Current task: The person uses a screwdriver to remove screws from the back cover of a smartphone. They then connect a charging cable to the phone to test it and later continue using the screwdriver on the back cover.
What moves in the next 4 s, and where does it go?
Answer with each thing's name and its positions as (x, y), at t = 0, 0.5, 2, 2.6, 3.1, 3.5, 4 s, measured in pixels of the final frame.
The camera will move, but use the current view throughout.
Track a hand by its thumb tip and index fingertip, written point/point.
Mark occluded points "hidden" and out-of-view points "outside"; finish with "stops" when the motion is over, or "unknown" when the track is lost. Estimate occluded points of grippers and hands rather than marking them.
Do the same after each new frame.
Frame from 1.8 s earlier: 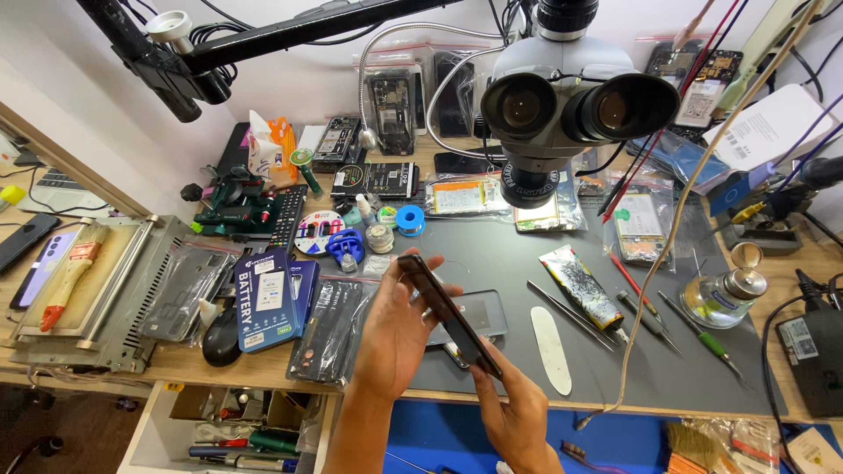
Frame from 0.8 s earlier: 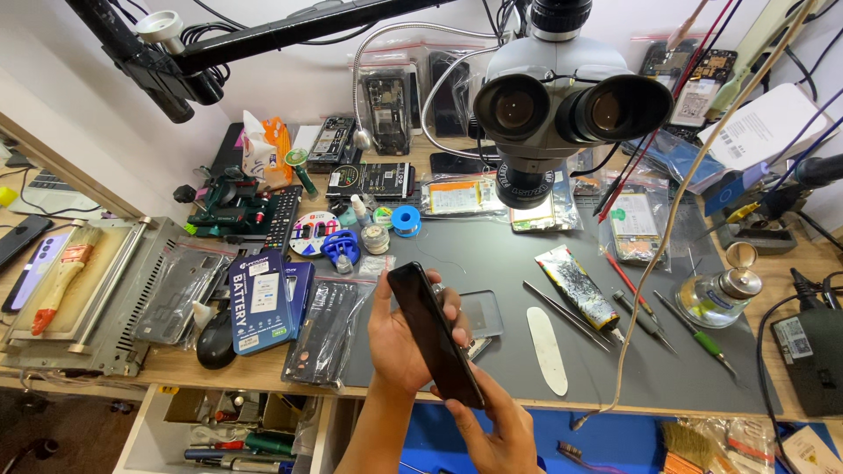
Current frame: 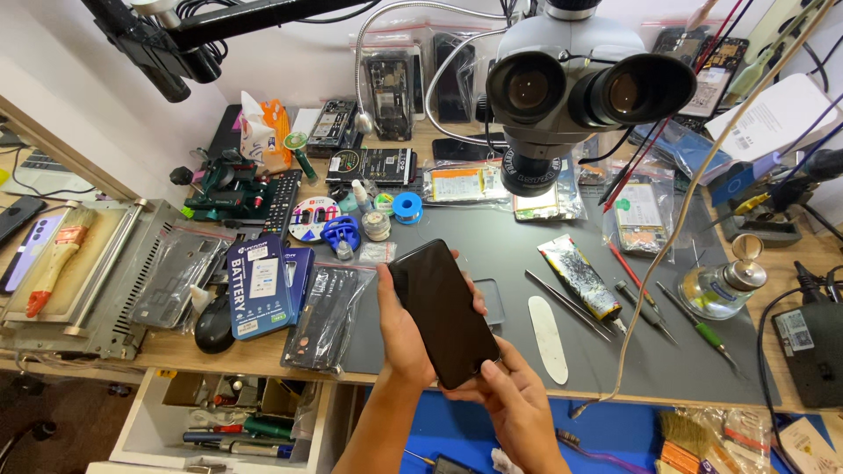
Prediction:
black smartphone: (444, 313) (447, 312) (474, 304) (460, 315) (465, 309) (481, 308) (484, 306)
left hand: (381, 264)/(456, 259) (385, 260)/(462, 259) (441, 301)/(440, 262) (451, 304)/(442, 265) (468, 307)/(440, 252) (482, 288)/(457, 251) (480, 285)/(463, 248)
right hand: (487, 366)/(475, 338) (482, 366)/(472, 346) (487, 370)/(497, 337) (473, 373)/(479, 342) (479, 366)/(489, 333) (493, 365)/(504, 336) (499, 360)/(508, 331)

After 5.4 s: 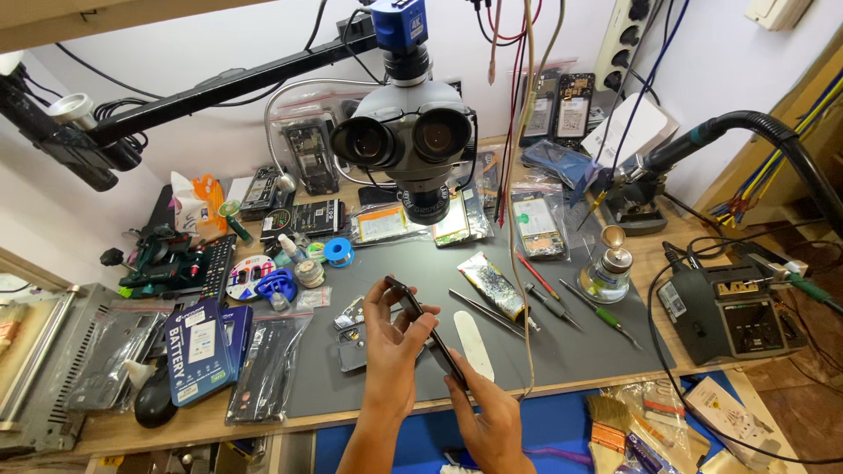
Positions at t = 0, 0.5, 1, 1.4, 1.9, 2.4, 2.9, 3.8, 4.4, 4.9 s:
black smartphone: (428, 330) (451, 323) (435, 312) (345, 259) (330, 243) (309, 177) (305, 139) (252, 139) (295, 163) (297, 164)
pink charging cable: (495, 33) (495, 33) (495, 33) (495, 33) outside outside outside outside outside outside
left hand: (426, 315)/(393, 280) (428, 311)/(413, 278) (427, 314)/(421, 286) (338, 274)/(315, 227) (321, 257)/(291, 205) (283, 176)/(302, 125) (272, 137)/(301, 90) (232, 138)/(220, 95) (294, 176)/(274, 128) (301, 176)/(276, 128)
right hand: (449, 385)/(456, 353) (469, 379)/(469, 352) (465, 371)/(464, 337) (552, 165)/(546, 145) (509, 61)/(515, 55) (526, 189)/(534, 179) (427, 154)/(438, 142) (403, 122)/(426, 115) (440, 137)/(450, 127) (430, 140)/(440, 134)

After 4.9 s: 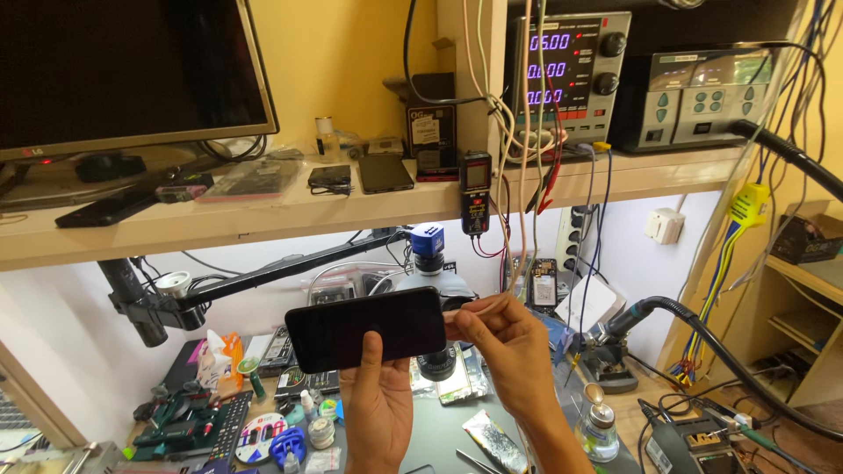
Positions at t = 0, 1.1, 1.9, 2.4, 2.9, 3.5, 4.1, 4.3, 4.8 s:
black smartphone: (366, 329) (409, 328) (472, 295) (476, 292) (471, 288) (468, 281) (464, 284) (464, 283) (443, 304)
pink charging cable: (523, 184) (566, 192) (618, 198) (603, 200) (590, 207) (594, 208) (608, 215) (615, 218) (576, 212)
left hand: (370, 338)/(352, 305) (397, 350)/(387, 309) (416, 466)/(422, 455) unknown
right hand: (461, 316)/(465, 312) (469, 330)/(456, 324) (528, 310)/(518, 312) (533, 305)/(521, 300) (523, 302)/(521, 302) (521, 295)/(511, 290) (523, 299)/(513, 296) (524, 297)/(518, 298) (505, 307)/(491, 299)

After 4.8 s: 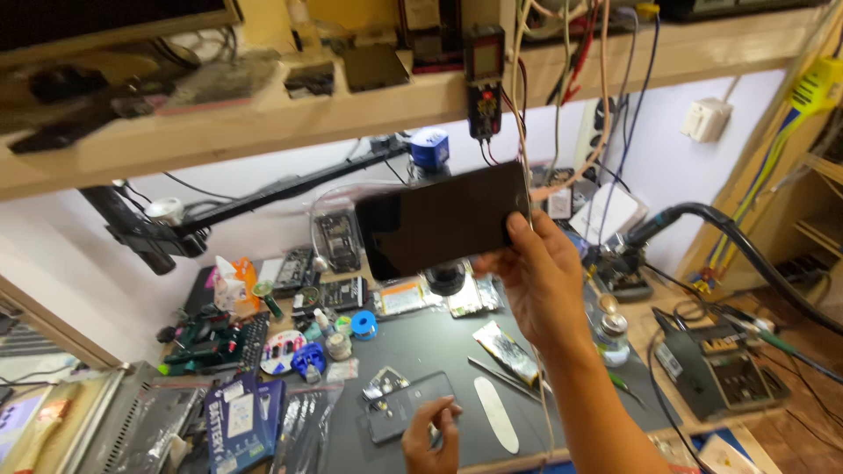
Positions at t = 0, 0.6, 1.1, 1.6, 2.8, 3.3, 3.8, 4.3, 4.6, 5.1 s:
black smartphone: (444, 220) (439, 264) (437, 258) (440, 254) (439, 245) (438, 231) (428, 72) (385, 51) (372, 65) (375, 77)
pink charging cable: (605, 99) (568, 115) (567, 112) (568, 114) (608, 96) (675, 99) (709, 35) outside (503, 6) outside
left hand: (445, 412)/(453, 401) (393, 350)/(355, 299) (392, 338)/(355, 285) (391, 329)/(358, 278) (376, 298)/(376, 256) (369, 294)/(359, 252) (360, 380)/(359, 363) (367, 401)/(371, 382) (369, 401)/(371, 382) (376, 366)/(379, 348)
right hand: (513, 220)/(497, 213) (504, 247)/(490, 241) (501, 246)/(489, 242) (502, 243)/(487, 237) (505, 241)/(490, 228) (509, 231)/(502, 222) (495, 91)/(484, 70) (421, 57)/(416, 46) (408, 79)/(402, 57) (382, 98)/(382, 84)

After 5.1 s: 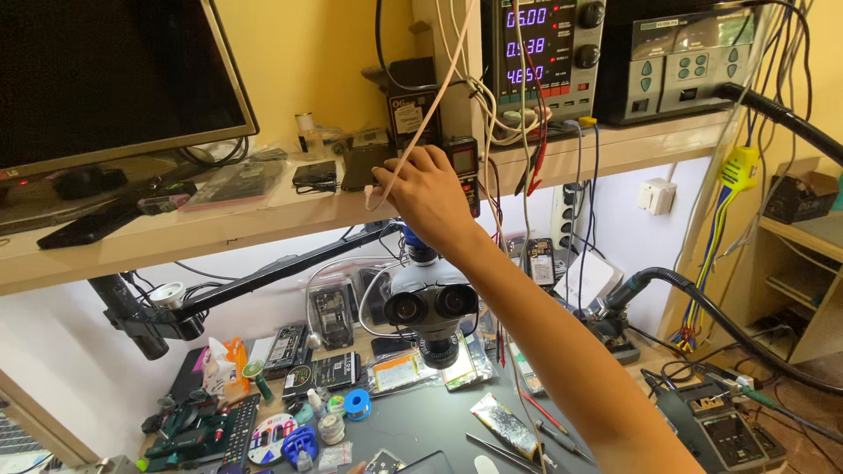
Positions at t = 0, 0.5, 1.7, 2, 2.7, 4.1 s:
pink charging cable: (437, 99) (421, 132) stops
gray phone back cover: (427, 466) (427, 466) (427, 466) outside outside outside
left hand: (370, 441)/(372, 421) outside/(361, 463) outside outside outside outside/(396, 452)
right hand: (375, 184)/(375, 173) (392, 206)/(382, 175) outside outside outside outside

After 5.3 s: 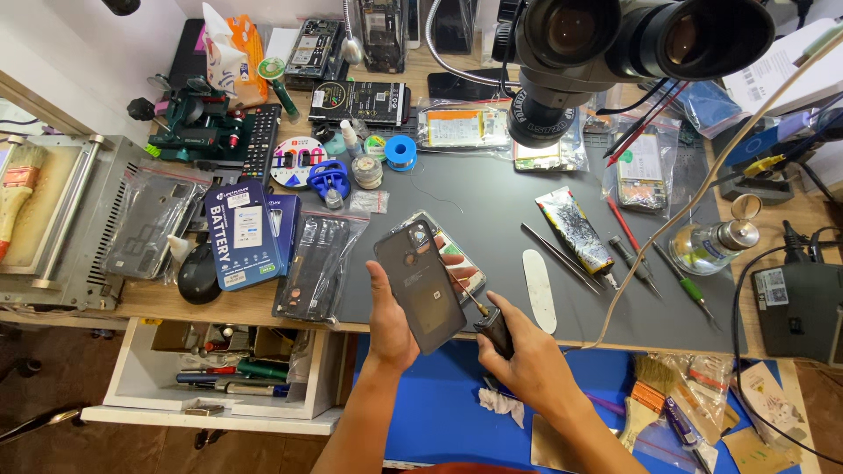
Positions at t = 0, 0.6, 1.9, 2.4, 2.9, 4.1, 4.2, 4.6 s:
gray phone back cover: (420, 286) (404, 278) (397, 255) (411, 210) (413, 237) (411, 255) (407, 253) (396, 250)
black electric screwdriver: (494, 329) (505, 323) (499, 333) (511, 338) (523, 342) (484, 377) stops
left hand: (367, 263)/(442, 242) (392, 233)/(446, 248) (378, 207)/(434, 227) (381, 176)/(441, 201) (336, 219)/(400, 179) (340, 259)/(433, 217) (337, 258)/(429, 216) (325, 262)/(416, 210)
right hand: (482, 343)/(489, 294) (498, 335)/(498, 285) (491, 350)/(490, 304) unknown

